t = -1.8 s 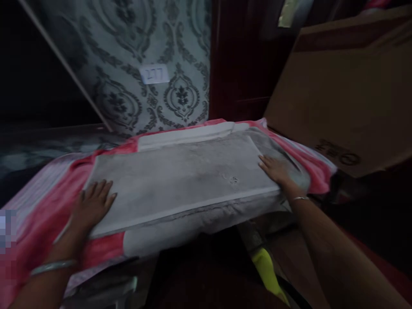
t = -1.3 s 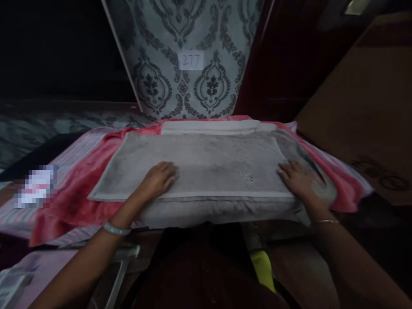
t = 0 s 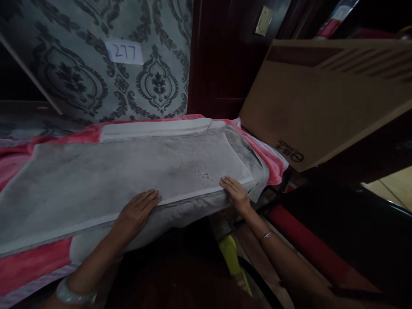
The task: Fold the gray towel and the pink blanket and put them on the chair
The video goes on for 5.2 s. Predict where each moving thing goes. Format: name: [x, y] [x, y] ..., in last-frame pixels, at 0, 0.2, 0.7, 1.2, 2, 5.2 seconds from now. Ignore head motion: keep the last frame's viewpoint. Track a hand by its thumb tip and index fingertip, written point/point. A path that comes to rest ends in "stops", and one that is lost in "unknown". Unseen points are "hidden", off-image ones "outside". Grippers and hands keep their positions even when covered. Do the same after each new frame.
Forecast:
left hand: [145, 207]/[161, 200] [147, 205]/[161, 197] [147, 212]/[154, 198] [102, 224]/[104, 207] [72, 227]/[57, 214] [21, 207]/[13, 196]
right hand: [229, 188]/[218, 184] [233, 186]/[226, 179] [232, 189]/[228, 180] [225, 186]/[222, 176] [160, 203]/[153, 190] [185, 169]/[181, 160]

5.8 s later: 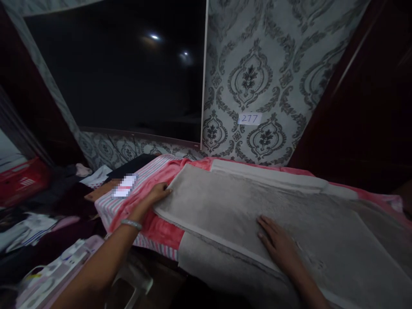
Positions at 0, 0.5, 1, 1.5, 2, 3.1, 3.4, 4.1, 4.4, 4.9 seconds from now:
small gray towel: [257, 216] [264, 219] [270, 222] [275, 225] [280, 225] [285, 230] [287, 231] stops
right hand: [259, 233]/[255, 221] [258, 231]/[254, 218] [258, 229]/[254, 216] [247, 201]/[248, 189] [265, 206]/[260, 193] [274, 209]/[269, 196] [276, 208]/[270, 196] [236, 200]/[232, 189] [239, 192]/[237, 184] [236, 189]/[235, 180]

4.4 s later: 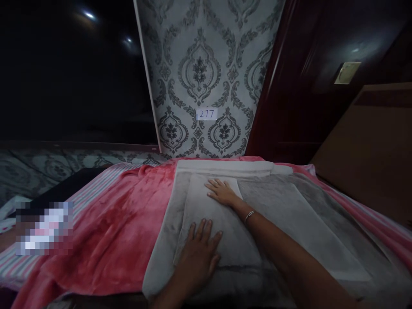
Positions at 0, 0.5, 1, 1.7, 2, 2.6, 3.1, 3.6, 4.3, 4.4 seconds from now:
small gray towel: [254, 221] [254, 221] [254, 221] [254, 221] [259, 222] [259, 231] [211, 229] [209, 228] stops
left hand: [215, 255]/[223, 234] [212, 256]/[220, 235] [202, 260]/[209, 234] [195, 245]/[198, 227] [184, 231]/[180, 219] [194, 241]/[199, 218] [134, 246]/[139, 233] [196, 255]/[203, 235] [198, 220]/[203, 207] [200, 220]/[204, 205]
right hand: [207, 194]/[204, 185] [204, 191]/[202, 182] [189, 190]/[186, 183] [203, 197]/[200, 190] [199, 198]/[184, 190] [204, 189]/[195, 185] [158, 206]/[150, 198] [208, 194]/[207, 186] [276, 216]/[271, 211] [278, 216]/[272, 213]

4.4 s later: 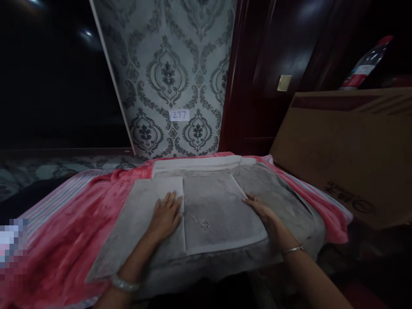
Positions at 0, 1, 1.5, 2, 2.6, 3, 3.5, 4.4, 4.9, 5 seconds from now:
small gray towel: [183, 216] [158, 223] [161, 225] [164, 222] [163, 222] [162, 222] [159, 222] stops
left hand: [178, 214]/[182, 200] [147, 208]/[150, 208] [142, 211]/[143, 213] [140, 202]/[140, 203] [139, 208]/[141, 203] [135, 211]/[140, 203] [133, 226]/[138, 216] [120, 255]/[128, 241] [162, 255]/[158, 230] [161, 258]/[158, 233]
right hand: [242, 199]/[239, 198] [170, 201]/[170, 194] [201, 200]/[200, 196] [200, 200]/[198, 197] [188, 196]/[186, 189] [170, 201]/[167, 190] [161, 193]/[158, 186] [149, 189]/[149, 181] [161, 212]/[157, 200] [162, 211]/[158, 199]

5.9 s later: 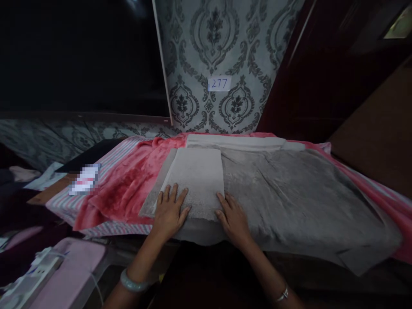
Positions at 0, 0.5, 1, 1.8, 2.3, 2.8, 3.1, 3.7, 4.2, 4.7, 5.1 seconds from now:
small gray towel: [192, 181] [192, 181] [190, 180] [191, 183] [197, 137] [213, 176] [211, 180] stops
left hand: [187, 206]/[185, 190] [189, 216]/[187, 193] [183, 215]/[186, 193] [149, 210]/[160, 197] [139, 108]/[138, 113] [204, 142]/[202, 130] [209, 171]/[210, 160] [222, 216]/[231, 193] [222, 214]/[231, 193] [206, 214]/[213, 196] [213, 218]/[214, 198]
right hand: [217, 210]/[216, 194] [224, 207]/[216, 197] [226, 212]/[215, 188] [224, 203]/[212, 194] [246, 121]/[238, 122] [243, 133]/[241, 132] [221, 171]/[220, 160] [212, 166]/[208, 159] [214, 154]/[212, 148] [194, 169]/[189, 162] [193, 155]/[191, 150]

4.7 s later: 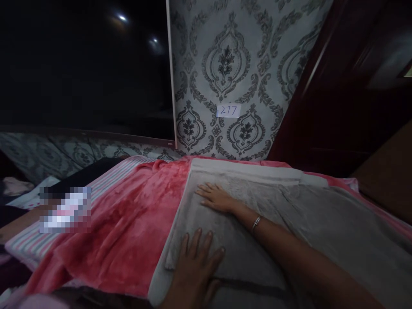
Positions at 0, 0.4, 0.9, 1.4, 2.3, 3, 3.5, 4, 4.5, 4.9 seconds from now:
left hand: [211, 276]/[222, 250] [221, 286]/[224, 253] [214, 278]/[223, 253] [213, 276]/[221, 252] [242, 224]/[248, 214] [245, 192]/[245, 184] [242, 212]/[243, 195] [189, 265]/[196, 237] [183, 268]/[183, 240] [181, 274]/[178, 258]
right hand: [199, 205]/[193, 193] [198, 184]/[196, 177] [184, 209]/[184, 193] [186, 184]/[183, 179] [227, 268]/[219, 238] [230, 272]/[219, 243] [232, 266]/[221, 246] [260, 303]/[245, 273] [261, 293]/[259, 257] [260, 289]/[267, 250]

